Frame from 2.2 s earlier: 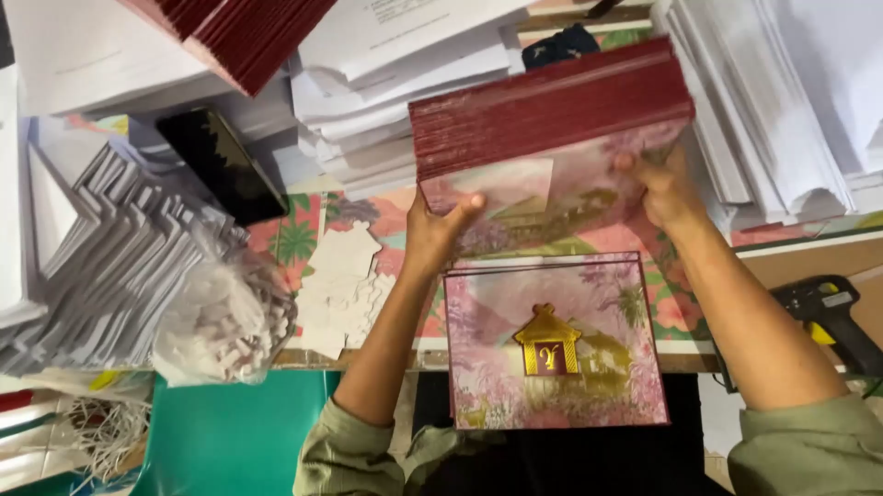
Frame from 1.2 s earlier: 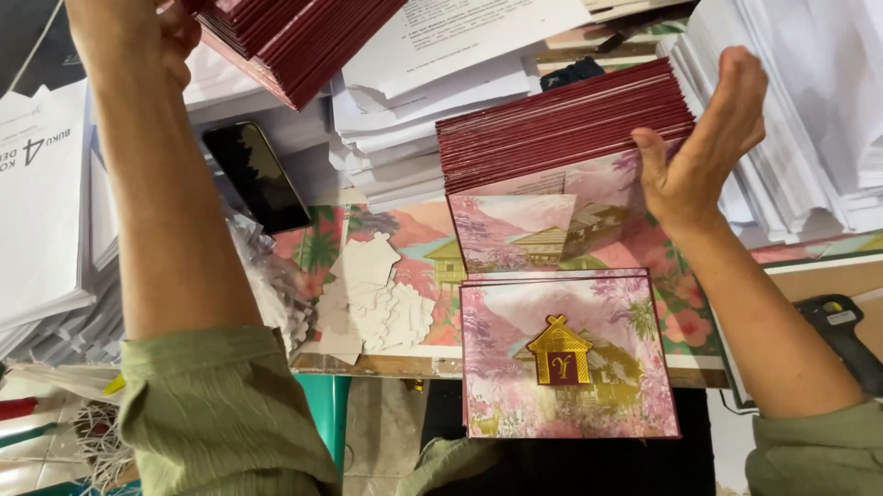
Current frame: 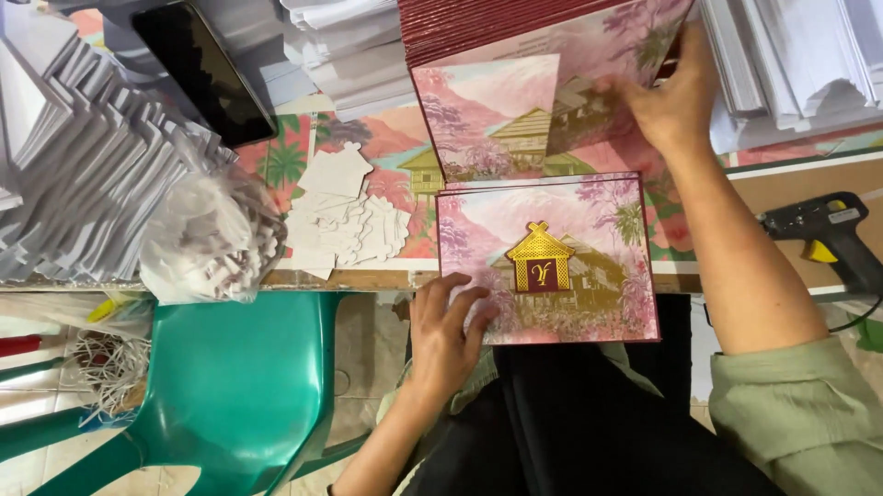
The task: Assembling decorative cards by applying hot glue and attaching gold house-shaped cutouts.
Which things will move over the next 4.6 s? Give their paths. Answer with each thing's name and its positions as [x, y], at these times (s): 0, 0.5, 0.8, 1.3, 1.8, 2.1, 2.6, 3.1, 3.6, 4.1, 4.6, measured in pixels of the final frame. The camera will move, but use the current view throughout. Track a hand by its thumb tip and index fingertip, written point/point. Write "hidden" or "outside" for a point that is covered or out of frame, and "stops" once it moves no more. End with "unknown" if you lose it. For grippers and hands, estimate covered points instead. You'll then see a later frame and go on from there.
pink gatefold card: [549, 107] [621, 216] [547, 273] [543, 261] stops
black hot glue gun: [825, 231] [823, 224] [821, 219] [767, 224] [567, 236] [557, 236] [566, 204] [661, 193] [769, 180] stops
gold house-shaped cutout: [335, 175] [335, 175] [335, 175] [335, 175] [335, 175] [335, 175] [335, 175] [335, 175] [335, 175] [341, 155] [532, 252]
left hand: [495, 307]/[486, 291] [479, 352]/[448, 290] [546, 357]/[551, 319] [538, 338]/[550, 318] [532, 332]/[540, 318] [532, 328]/[538, 315] [533, 334]/[539, 318] [479, 335]/[477, 296] [517, 345]/[495, 288] [349, 176]/[334, 185] [501, 273]/[505, 266]
right hand: [601, 71]/[667, 42] [720, 199]/[739, 163] [792, 243]/[874, 214] [752, 267]/[809, 232] [585, 259]/[614, 229] [593, 242]/[602, 220] [627, 206]/[615, 194] unknown

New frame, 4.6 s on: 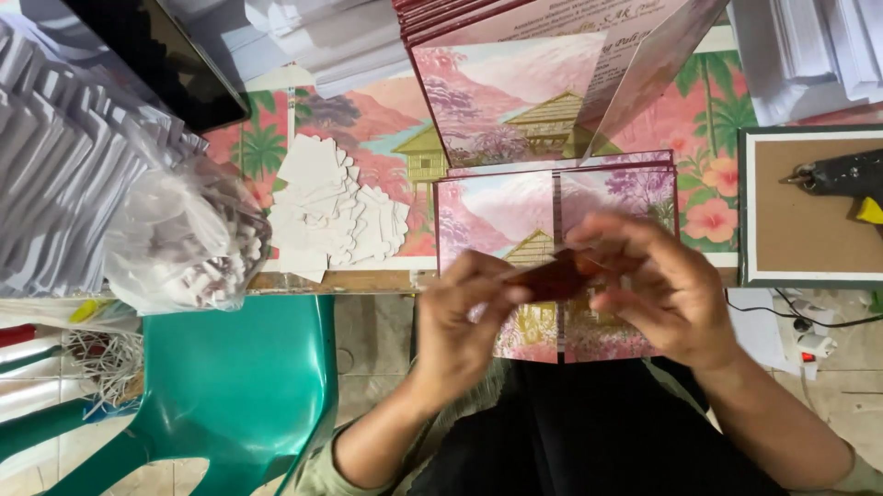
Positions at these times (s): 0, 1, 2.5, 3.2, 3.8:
black hot glue gun: [848, 179] [848, 179] outside [722, 210] [611, 230]
left hand: [514, 289]/[520, 282] [530, 257]/[506, 274] [437, 270]/[409, 224] [563, 345]/[581, 323] [559, 351]/[578, 328]
right hand: [596, 299]/[605, 228] [572, 254]/[562, 235] [817, 225]/outside [713, 261]/[751, 201] [627, 251]/[648, 204]

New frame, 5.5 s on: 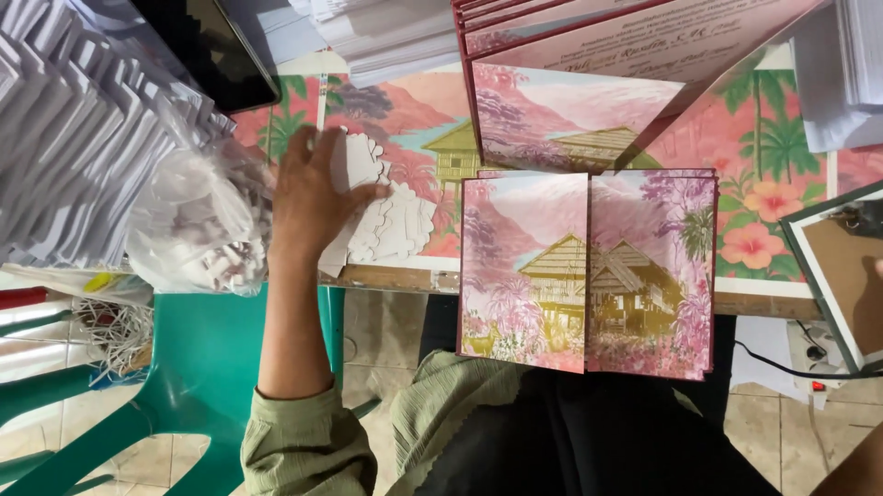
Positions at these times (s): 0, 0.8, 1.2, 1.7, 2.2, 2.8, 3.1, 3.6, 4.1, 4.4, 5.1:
pink gatefold card: [621, 103] [621, 103] [621, 103] [621, 103] [621, 103] [621, 103] [621, 103] [621, 103] [621, 103] [621, 103] [627, 78]
gold house-shaped cutout: hidden hidden [384, 175] [387, 177] [452, 191] [610, 310] [629, 292] [611, 251] [581, 267] stops
left hand: [390, 186]/[337, 132] [363, 198]/[354, 201] [390, 195]/[371, 202] [375, 187]/[369, 189] [419, 205]/[419, 210] [632, 352]/[606, 311] [591, 305]/[589, 307] [527, 262]/[529, 256] [567, 271]/[541, 280] [567, 274]/[538, 286] [482, 233]/[467, 232]

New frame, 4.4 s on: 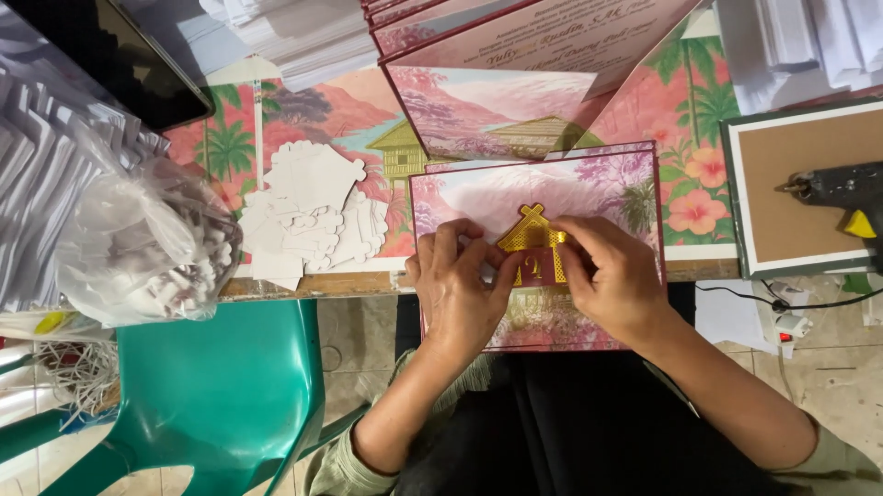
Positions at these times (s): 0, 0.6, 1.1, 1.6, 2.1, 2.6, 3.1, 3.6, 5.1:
pink gatefold card: [535, 90] [556, 52] [599, 36] [546, 270] [540, 265] stops
black hot glue gun: [844, 193] [844, 193] [844, 193] [844, 193] [841, 182] [798, 195] [665, 222] [598, 238] hidden
left hand: [522, 257]/[496, 271] [432, 225]/[417, 225] [325, 186]/[285, 179] [348, 184]/[313, 133] [283, 157]/[272, 151] [387, 219]/[323, 177] [558, 348]/[566, 328] [540, 354]/[553, 342] [388, 196]/[335, 164]
right hand: [563, 242]/[549, 222] [638, 7]/outside outside [666, 252]/[687, 204] [831, 201]/[865, 216] [749, 231]/[801, 181] [653, 250]/[698, 213] [609, 258]/[635, 215] unknown

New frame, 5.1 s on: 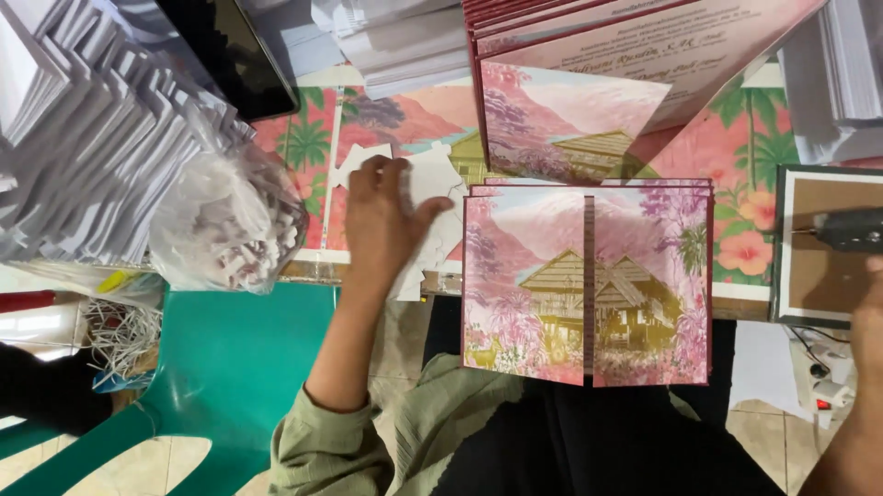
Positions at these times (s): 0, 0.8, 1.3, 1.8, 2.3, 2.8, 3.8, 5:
pink gatefold card: [628, 99] [628, 99] [628, 99] [628, 99] [628, 99] [635, 97] [594, 280] [594, 280]
black hot glue gun: hidden [879, 241] [879, 241] [879, 241] [879, 241] [879, 241] outside [640, 270]
gold house-shaped cutout: hidden [408, 172] [624, 263] [587, 273] [582, 272] [583, 276] hidden hidden
left hand: [445, 201]/[401, 164] [396, 192]/[399, 191] [549, 269]/[554, 252] [563, 277]/[544, 286] [562, 277]/[541, 289] [497, 228]/[484, 226] [586, 383]/[585, 331] [578, 374]/[573, 350]

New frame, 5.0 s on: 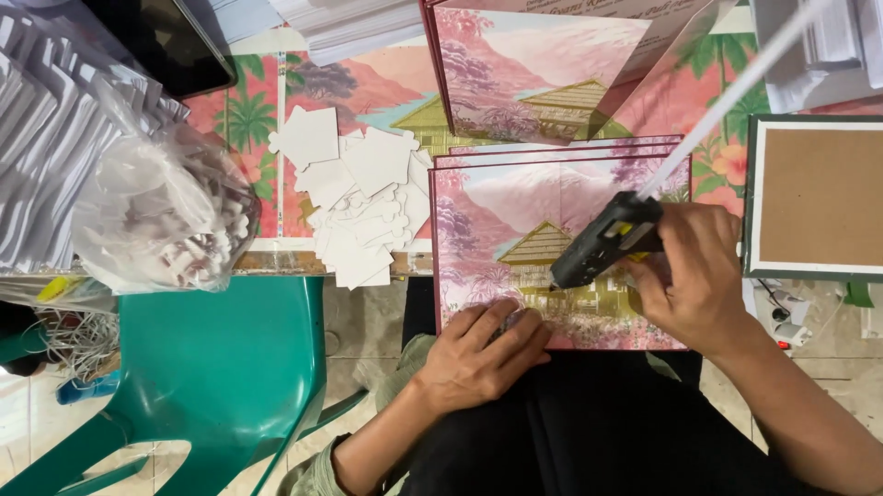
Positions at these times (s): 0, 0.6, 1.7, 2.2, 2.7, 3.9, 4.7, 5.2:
black hot glue gun: [610, 238] [607, 216] [831, 167] outside stops
gold house-shaped cutout: [305, 136] [305, 136] hidden [314, 110] [326, 125] [616, 303] [622, 363] [633, 388]
left hand: [553, 351]/[546, 327] [553, 350]/[543, 328] [316, 139]/[295, 133] [316, 135]/[288, 135] [340, 156]/[330, 159] [648, 373]/[616, 321] [645, 421]/[599, 384] [642, 442]/[602, 396]
right hand: [640, 252]/[648, 213] [678, 208]/[654, 195] [836, 202]/[850, 211] outside [786, 247]/[805, 228] [612, 292]/[605, 246] [650, 389]/[594, 330] [654, 399]/[615, 374]

